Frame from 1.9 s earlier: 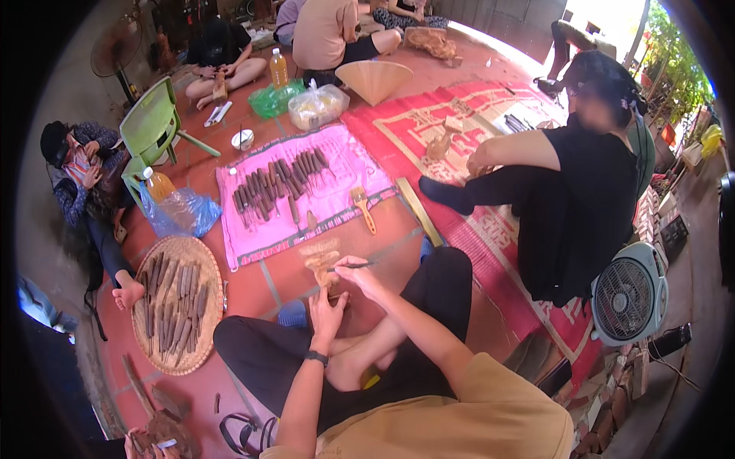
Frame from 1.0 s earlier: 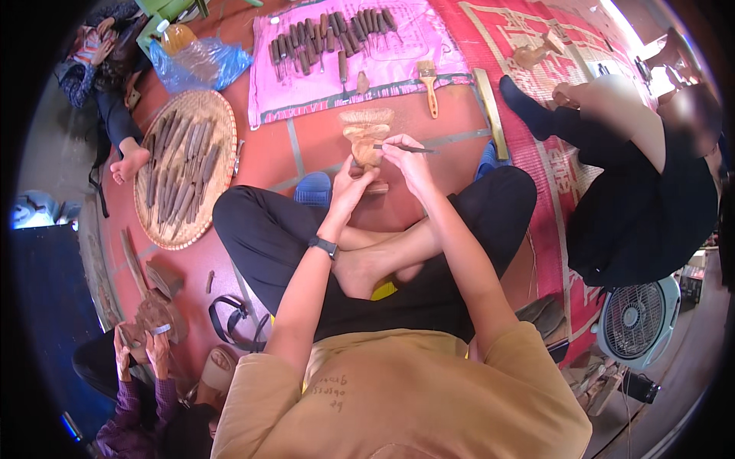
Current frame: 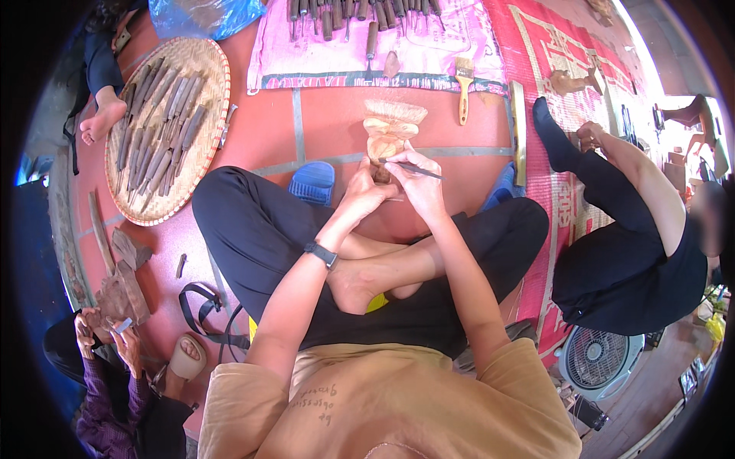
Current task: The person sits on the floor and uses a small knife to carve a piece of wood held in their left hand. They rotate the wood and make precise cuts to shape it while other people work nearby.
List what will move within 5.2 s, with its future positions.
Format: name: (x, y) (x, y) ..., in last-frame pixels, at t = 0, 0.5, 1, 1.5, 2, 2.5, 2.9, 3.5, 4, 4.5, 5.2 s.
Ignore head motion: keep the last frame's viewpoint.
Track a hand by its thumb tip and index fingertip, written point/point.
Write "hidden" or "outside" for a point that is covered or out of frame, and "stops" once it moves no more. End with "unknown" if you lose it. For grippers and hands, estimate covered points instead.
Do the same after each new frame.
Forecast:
small dark metal carving knife: (412, 169) (417, 169) (411, 171) (416, 169) (427, 165) (421, 162) (423, 163) (439, 147) (437, 132) (412, 125) (411, 123)
left hand: (399, 190)/(383, 162) (400, 189)/(384, 163) (396, 189)/(382, 159) (397, 189)/(382, 159) (397, 189)/(383, 163) (398, 190)/(380, 160) (398, 190)/(377, 158) (405, 188)/(379, 160) (397, 194)/(365, 145) stops
right hand: (389, 166)/(392, 162) (395, 162)/(397, 161) (389, 165)/(393, 162) (395, 164)/(396, 163) (402, 156)/(405, 156) (396, 160)/(397, 157) (395, 160)/(396, 157) (419, 141)/(417, 136) (416, 137)/(420, 133) (398, 142)/(402, 134) (401, 137)/(403, 131)

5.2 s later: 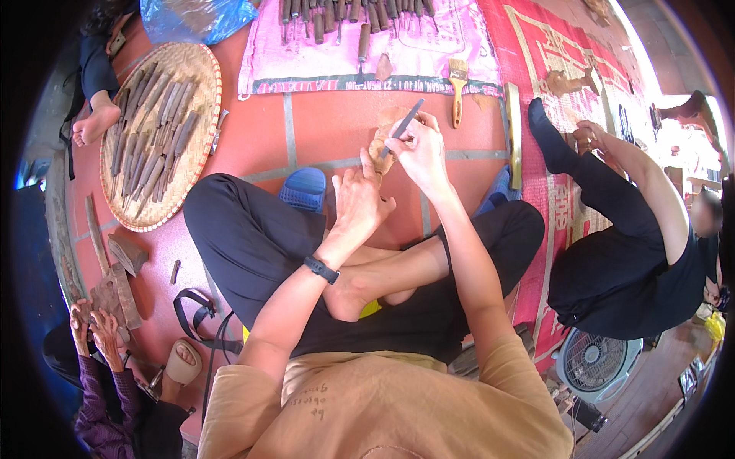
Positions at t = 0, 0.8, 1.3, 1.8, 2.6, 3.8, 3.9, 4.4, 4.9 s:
left hand: (388, 202)/(359, 151) (388, 202)/(360, 151) (385, 203)/(356, 152) (378, 201)/(355, 147) (375, 201)/(347, 147) (379, 189)/(357, 153) (376, 178)/(349, 152) (370, 169)/(362, 158) (367, 151)/(356, 156)
right hand: (392, 142)/(394, 136) (393, 143)/(397, 136) (389, 144)/(390, 134) (387, 140)/(390, 136) (382, 142)/(388, 137) (405, 116)/(401, 101) (405, 117)/(401, 106) (403, 119)/(402, 108) (400, 112)/(398, 107)

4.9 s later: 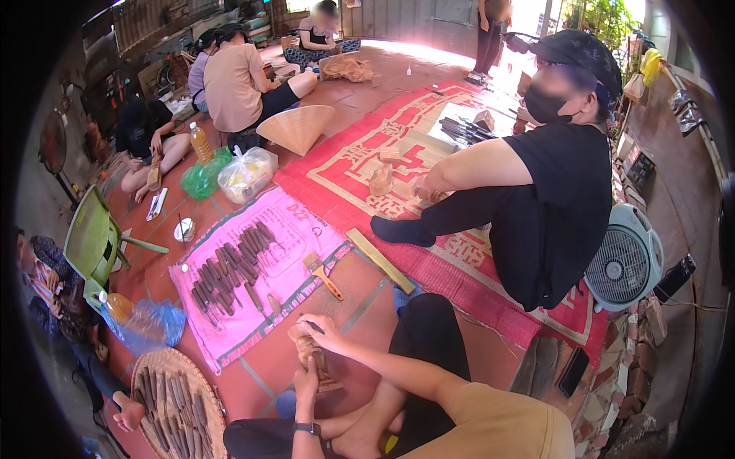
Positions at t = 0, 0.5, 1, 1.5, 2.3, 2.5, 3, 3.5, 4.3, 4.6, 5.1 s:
left hand: (310, 357)/(311, 363) (307, 356)/(308, 362) (310, 354)/(309, 360) (304, 353)/(306, 361) (306, 358)/(297, 354) (303, 361)/(295, 355) (311, 356)/(300, 359) (302, 361)/(296, 353) (308, 357)/(301, 359) stops

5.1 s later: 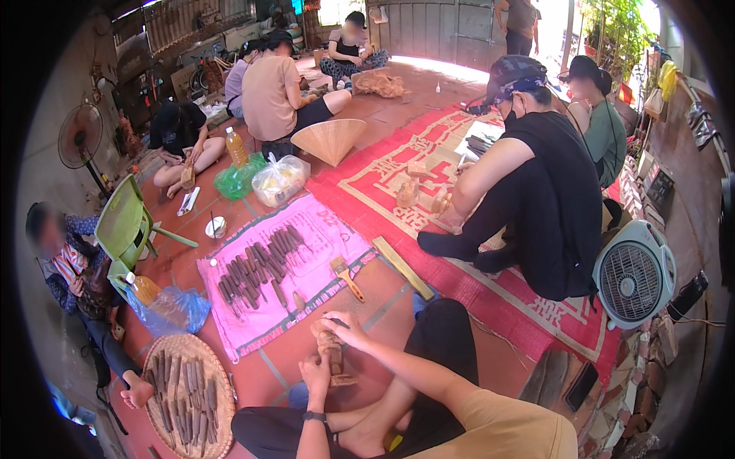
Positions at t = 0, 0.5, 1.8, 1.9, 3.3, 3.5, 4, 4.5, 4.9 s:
small dark metal carving knife: (339, 322) (339, 322) (339, 323) (340, 323) (350, 314) (344, 315) (341, 312) (358, 343) (355, 350)
left hand: (327, 353)/(322, 360) (325, 356)/(318, 357) (325, 352)/(317, 350) (328, 353)/(318, 350) (355, 357)/(348, 362) (351, 361)/(341, 365) (346, 361)/(336, 359) (346, 362)/(342, 358) (345, 359)/(335, 357)
right hand: (324, 320)/(323, 318) (324, 321)/(323, 318) (325, 322)/(324, 318) (326, 321)/(325, 317) (333, 316)/(330, 315) (329, 315)/(327, 314) (329, 310)/(323, 299) (347, 343)/(347, 342) (339, 351)/(344, 350)

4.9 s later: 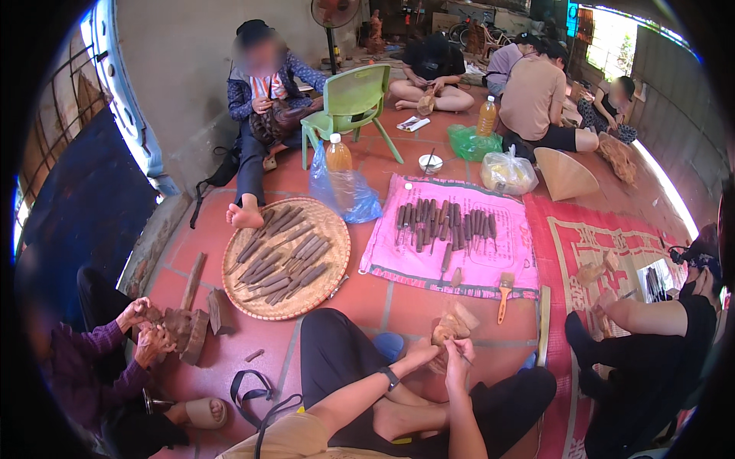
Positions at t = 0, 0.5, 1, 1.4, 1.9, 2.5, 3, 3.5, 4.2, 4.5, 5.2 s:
small dark metal carving knife: (459, 351) (461, 355) (458, 348) (464, 356) (463, 354) (464, 349) (462, 352) (463, 350) (472, 333) (470, 324) (462, 330)
right hand: (449, 341)/(452, 344) (448, 343)/(451, 341) (451, 342)/(452, 343) (455, 344)/(456, 342) (452, 342)/(454, 342) (449, 340)/(453, 344) (446, 342)/(450, 345) (447, 342)/(451, 346) (453, 334)/(452, 330) stops

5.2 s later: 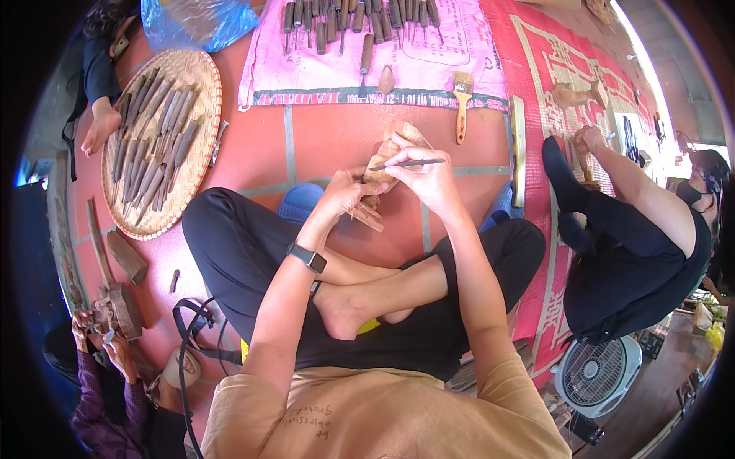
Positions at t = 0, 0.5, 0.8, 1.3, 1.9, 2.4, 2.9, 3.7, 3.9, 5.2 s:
small dark metal carving knife: (410, 163) (407, 162) (410, 158) (408, 159) (411, 159) (409, 158) (407, 163) (411, 160) (407, 160) (424, 196)
right hand: (391, 168)/(389, 163) (393, 168)/(395, 164) (393, 166)/(395, 162) (395, 166)/(395, 164) (394, 165)/(394, 164) (394, 165)/(394, 162) (395, 166)/(397, 163) (397, 165)/(397, 162) (397, 166)/(398, 167) (402, 182)/(405, 181)

